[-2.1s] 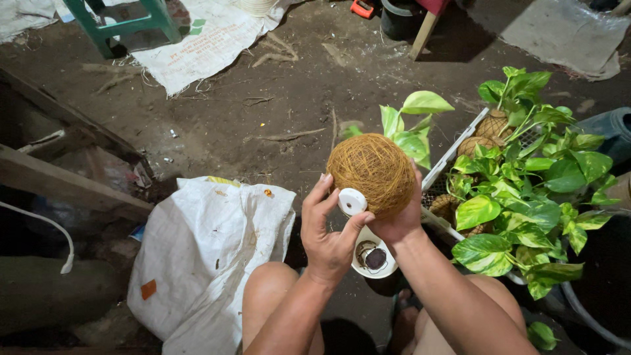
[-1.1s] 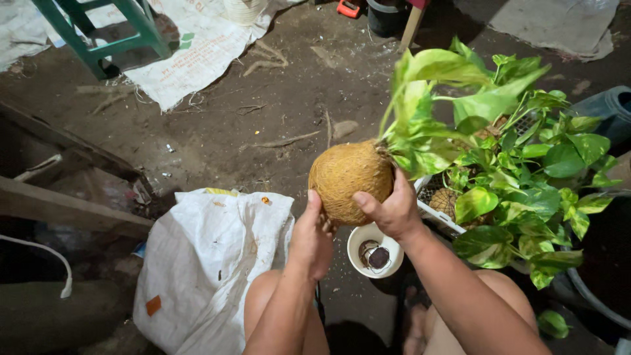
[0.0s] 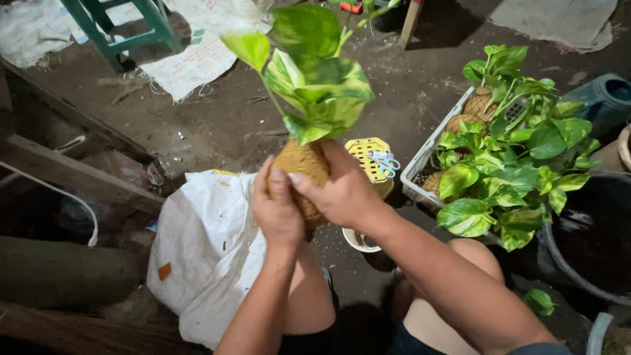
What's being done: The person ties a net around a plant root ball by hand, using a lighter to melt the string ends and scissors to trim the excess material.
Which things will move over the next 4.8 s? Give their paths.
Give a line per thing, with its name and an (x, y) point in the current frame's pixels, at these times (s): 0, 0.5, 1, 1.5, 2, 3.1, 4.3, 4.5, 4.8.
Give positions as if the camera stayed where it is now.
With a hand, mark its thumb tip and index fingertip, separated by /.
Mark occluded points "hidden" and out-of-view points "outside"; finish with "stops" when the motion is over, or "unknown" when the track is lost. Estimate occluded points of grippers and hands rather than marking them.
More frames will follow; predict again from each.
pothos plant with coconut-fiber root ball: (301, 180) (288, 228) (274, 242) (234, 268) (242, 253) (299, 258) (292, 260) stops
thin black string: (357, 220) (357, 220) (363, 237) (365, 244) (371, 229) (330, 230) (282, 226) stops
left hand: (280, 173)/(272, 160) (270, 221)/(269, 205) (249, 226)/(259, 211) (211, 262)/(221, 241) (214, 249)/(235, 229) (274, 242)/(285, 214) (264, 237)/(256, 218) (270, 241)/(265, 213) (279, 245)/(275, 216)
right hand: (295, 178)/(307, 141) (277, 211)/(285, 199) (319, 186)/(310, 187) (367, 248)/(373, 250) (368, 214)/(368, 216) (336, 231)/(329, 223) (289, 223)/(292, 219) (292, 221)/(294, 217) (289, 216)/(284, 208)

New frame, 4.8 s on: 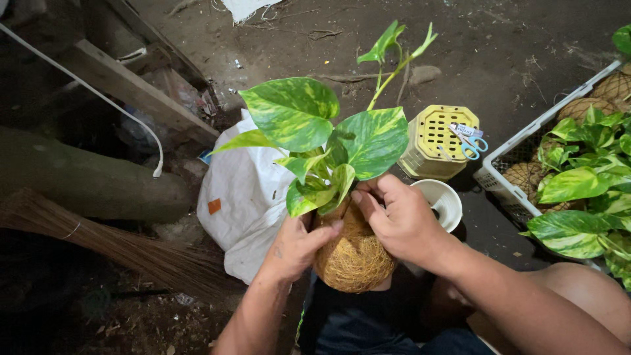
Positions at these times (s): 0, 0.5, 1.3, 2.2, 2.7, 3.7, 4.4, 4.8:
pothos plant with coconut-fiber root ball: (354, 250) (351, 252) (340, 162) (357, 208) (352, 239) (351, 244) (363, 251) (360, 244)
thin black string: (346, 209) (341, 209) (357, 207) (378, 216) (353, 236) (343, 223) (357, 213) (354, 214)
left hand: (339, 226)/(338, 190) (330, 232)/(338, 199) (310, 119)/(332, 125) (360, 180)/(359, 169) (355, 219)/(366, 193) (339, 209)/(342, 190) (349, 212)/(343, 209) (343, 218)/(342, 212)
right hand: (358, 196)/(352, 184) (351, 193)/(345, 177) (364, 225)/(361, 215) (390, 236)/(381, 216) (376, 213)/(377, 203) (361, 214)/(364, 205) stops

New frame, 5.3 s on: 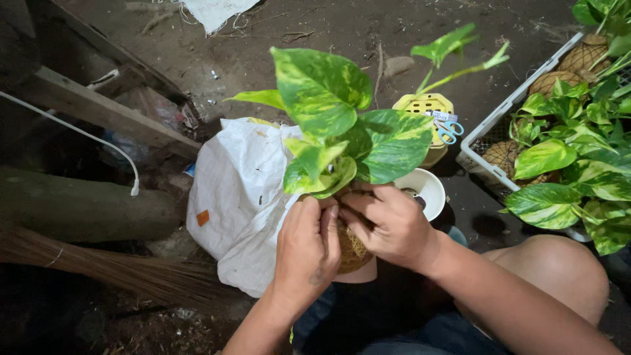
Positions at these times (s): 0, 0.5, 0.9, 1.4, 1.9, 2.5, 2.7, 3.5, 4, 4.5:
left hand: (332, 212)/(328, 210) (331, 207)/(327, 205) (337, 214)/(335, 206) (334, 215)/(332, 205) (340, 218)/(334, 208) (334, 220)/(334, 216) (332, 219)/(332, 215) (335, 218)/(336, 210) (329, 218)/(323, 216) (312, 223)/(308, 224)
right hand: (345, 213)/(345, 198) (358, 210)/(354, 204) (353, 201)/(350, 192) (351, 211)/(343, 206) (346, 207)/(331, 199) (351, 207)/(340, 198) (352, 201)/(347, 187) (362, 196)/(356, 182) (352, 186)/(349, 173) (355, 185)/(353, 175)

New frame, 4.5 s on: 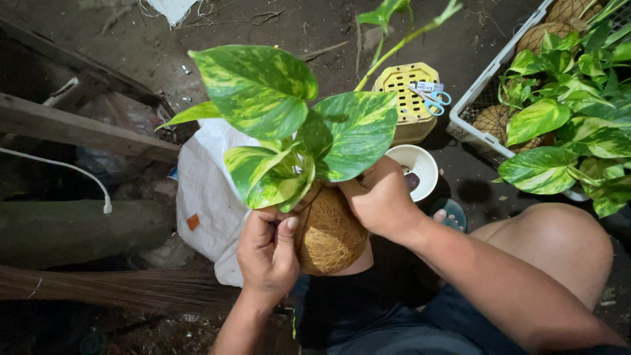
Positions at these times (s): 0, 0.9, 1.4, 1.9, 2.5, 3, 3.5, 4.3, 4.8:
pothos plant with coconut-fiber root ball: (329, 232) (333, 231) (330, 236) (329, 238) (325, 239) (323, 238) (318, 242) (322, 241) (330, 241)
thin black string: (312, 200) (321, 201) (318, 220) (317, 217) (304, 228) (304, 228) (308, 209) (310, 209) (328, 210)
left hand: (292, 216)/(287, 219) (299, 228)/(304, 224) (303, 228)/(304, 224) (302, 226)/(303, 220) (284, 227)/(285, 221) (278, 234)/(271, 213) (301, 220)/(301, 207) (294, 222)/(301, 218) (307, 223)/(318, 203)
right hand: (332, 172)/(329, 161) (339, 178)/(332, 160) (334, 185)/(325, 172) (334, 188)/(328, 178) (331, 194)/(320, 182) (331, 198)/(321, 191) (315, 201)/(307, 194) (322, 206)/(309, 190) (341, 214)/(328, 199)

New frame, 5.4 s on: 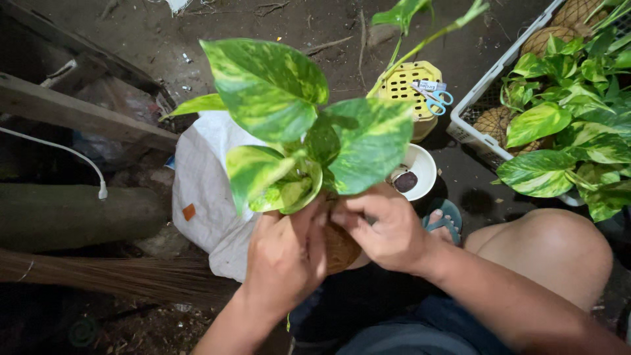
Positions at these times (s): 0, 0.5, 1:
right hand: (341, 221)/(338, 213) (337, 209)/(335, 206) (340, 216)/(331, 201)

